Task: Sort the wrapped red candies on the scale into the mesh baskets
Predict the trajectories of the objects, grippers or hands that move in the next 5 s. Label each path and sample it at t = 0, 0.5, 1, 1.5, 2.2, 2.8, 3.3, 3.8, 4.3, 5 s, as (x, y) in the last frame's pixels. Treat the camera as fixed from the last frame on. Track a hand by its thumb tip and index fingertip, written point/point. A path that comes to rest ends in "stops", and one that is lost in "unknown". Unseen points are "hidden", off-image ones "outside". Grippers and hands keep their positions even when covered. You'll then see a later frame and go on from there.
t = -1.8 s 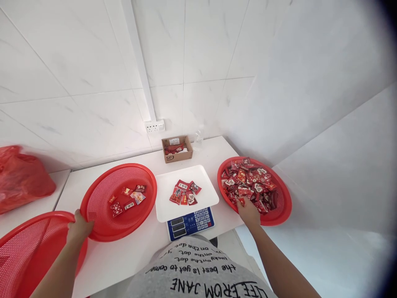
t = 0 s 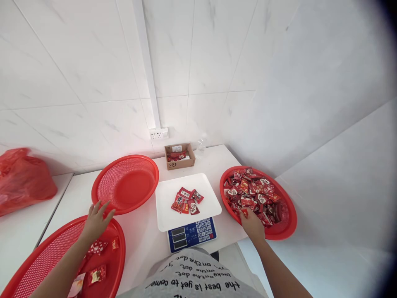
square red wrapped candy: (178, 204) (178, 204) (179, 202) (160, 189) (148, 177) stops
small orange-red candy: (185, 208) (185, 208) (185, 208) (185, 208) (187, 211) (152, 189) (138, 188) stops
red candy with white label: (184, 194) (184, 194) (184, 194) (184, 194) (184, 194) (184, 194) (186, 191) (169, 185) (147, 192) (147, 192)
dark red candy with white emblem: (194, 207) (194, 207) (194, 207) (194, 207) (194, 207) (194, 207) (194, 207) (194, 207) (194, 207) (161, 194)
handful of red wrapped candies: (244, 213) (245, 213) (245, 212) (244, 213) (244, 212) (244, 213) (245, 212) (244, 212) (245, 212) (200, 199)
left hand: (111, 217)/(114, 203) (100, 222)/(106, 207) (180, 205)/(175, 197) (164, 192)/(158, 189) (188, 213)/(190, 206) (156, 189)/(156, 187) (182, 200)/(190, 191) (167, 189)/(168, 184) (178, 203)/(186, 197) (164, 194)/(163, 188)
right hand: (241, 211)/(241, 211) (242, 211)/(241, 212) (242, 211)/(241, 211) (242, 211)/(241, 211) (242, 211)/(241, 211) (241, 211)/(241, 211) (242, 211)/(241, 211) (242, 211)/(241, 211) (241, 210)/(241, 209) (196, 201)/(200, 199)

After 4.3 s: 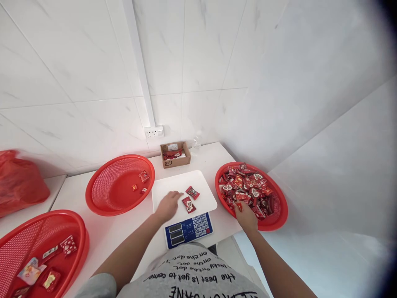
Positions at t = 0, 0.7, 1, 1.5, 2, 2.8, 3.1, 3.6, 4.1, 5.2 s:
dark red candy with white emblem: (189, 204) (157, 192) (136, 185) stops
red and black wrapped candy: (193, 193) (190, 192) (191, 195) (175, 200) (129, 172) stops
orange-red rectangular candy: hidden hidden hidden hidden (185, 204) (180, 196) stops
handful of red wrapped candies: (239, 206) (196, 196) (196, 198) (190, 203) (189, 209) (195, 209) (189, 221) (189, 220) (167, 212) (178, 216)
left hand: (174, 201)/(182, 194) (160, 192)/(159, 187) (145, 184)/(136, 180) (174, 196)/(174, 197) (175, 198)/(178, 199) (178, 200)/(177, 196) (190, 209)/(193, 212) (191, 215)/(190, 212) (172, 205)/(169, 202) (181, 210)/(179, 208)
right hand: (236, 204)/(235, 204) (192, 198)/(196, 196) (191, 202)/(194, 200) (184, 205)/(186, 204) (186, 209)/(186, 191) (192, 212)/(192, 197) (189, 212)/(186, 202) (193, 211)/(190, 199) (232, 203)/(230, 196) (243, 196)/(241, 197)

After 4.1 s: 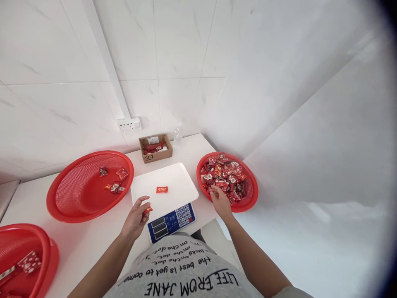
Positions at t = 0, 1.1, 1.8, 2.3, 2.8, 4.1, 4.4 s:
orange-red rectangular candy: (162, 190) (162, 190) (162, 190) (160, 192) (165, 207) (177, 210) (177, 209)
crimson candy with gold edge: hidden (225, 184) (179, 196) (179, 190) stops
maroon candy with white emblem: hidden hidden (152, 206) (150, 210) (155, 210) (162, 213) (162, 212)
handful of red wrapped candies: (147, 210) (159, 212) (151, 217) (147, 221) (158, 220) (164, 225) (163, 224)
left hand: (152, 202)/(149, 199) (162, 206)/(160, 204) (154, 201)/(155, 205) (152, 206)/(154, 204) (165, 204)/(163, 205) (174, 214)/(170, 218) (173, 214)/(171, 216)
right hand: (212, 192)/(211, 186) (222, 185)/(220, 185) (180, 192)/(179, 194) (165, 193)/(162, 193) (167, 205)/(161, 205) (169, 211)/(176, 220) (168, 209)/(174, 219)

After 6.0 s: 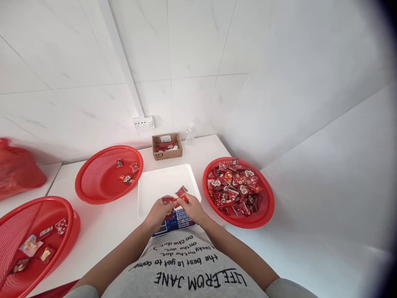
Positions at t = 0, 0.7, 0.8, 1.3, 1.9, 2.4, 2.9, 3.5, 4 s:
orange-red rectangular candy: (183, 199) (185, 200) (184, 200) (166, 202) (160, 202) (163, 201) (173, 193) (161, 203) (160, 197)
maroon candy with white emblem: (167, 200) (174, 202) (173, 202) (153, 203) (144, 207) (146, 214) (143, 213) (143, 205) (145, 197)
handful of red wrapped candies: (169, 214) (161, 215) (160, 216) (153, 217) (145, 219) (144, 221) (140, 216) (143, 216) (146, 207)
left hand: (179, 200)/(177, 202) (186, 200)/(183, 202) (185, 200)/(181, 203) (165, 201)/(163, 205) (153, 202)/(153, 206) (150, 202)/(151, 205) (146, 202)/(149, 204) (154, 204)/(153, 207) (155, 193)/(155, 196)
right hand: (179, 198)/(180, 204) (182, 204)/(185, 208) (181, 204)/(185, 208) (164, 207)/(168, 213) (155, 205)/(159, 213) (159, 202)/(161, 207) (169, 192)/(170, 193) (150, 209)/(153, 204) (159, 193)/(159, 200)

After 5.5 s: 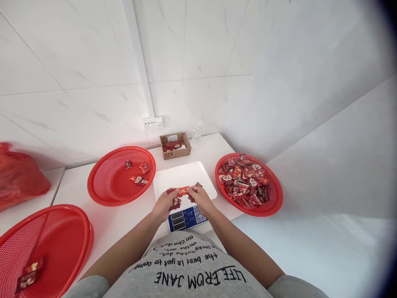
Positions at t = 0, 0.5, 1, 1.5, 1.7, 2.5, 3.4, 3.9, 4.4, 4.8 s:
orange-red rectangular candy: (183, 191) (184, 182) stops
maroon candy with white emblem: (172, 195) (171, 195) (179, 203) (174, 203) (174, 204) (181, 193) stops
handful of red wrapped candies: (175, 204) (171, 210) (171, 212) (166, 215) (161, 215) (171, 213) (191, 202) (193, 202) (191, 207) (190, 205)
left hand: (179, 188)/(179, 191) (178, 196)/(177, 190) (178, 195)/(177, 195) (177, 204)/(175, 198) (172, 201)/(173, 201) (175, 209)/(172, 194) (196, 199)/(194, 199) (195, 194)/(193, 199) (194, 197)/(191, 204) (192, 198)/(189, 204)
right hand: (186, 187)/(186, 193) (179, 198)/(178, 203) (181, 204)/(176, 201) (180, 203)/(180, 205) (178, 203)/(179, 206) (188, 199)/(189, 192) (193, 201)/(197, 210) (191, 200)/(195, 209) (189, 205)/(193, 212) (194, 200)/(195, 210)

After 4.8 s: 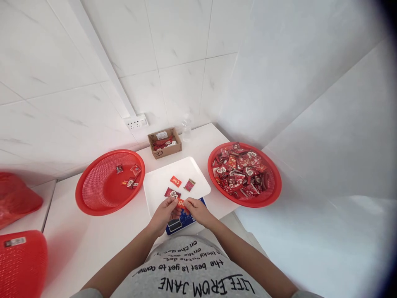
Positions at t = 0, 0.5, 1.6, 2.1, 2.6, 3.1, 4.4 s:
handful of red wrapped candies: (179, 207) (177, 217) (180, 206) (177, 194) (191, 197) (197, 201) (158, 216)
dark red wrapped candy: hidden hidden hidden hidden hidden (236, 172) (176, 190)
left hand: (180, 199)/(179, 205) (182, 210)/(178, 222) (182, 199)/(179, 200) (176, 189)/(175, 188) (191, 190)/(189, 189) (198, 195)/(195, 195) (162, 213)/(160, 211)
right hand: (183, 201)/(186, 210) (179, 210)/(180, 222) (206, 192)/(206, 196) (225, 173)/(222, 167) (221, 184)/(218, 174) (232, 174)/(228, 174) (180, 193)/(175, 187)

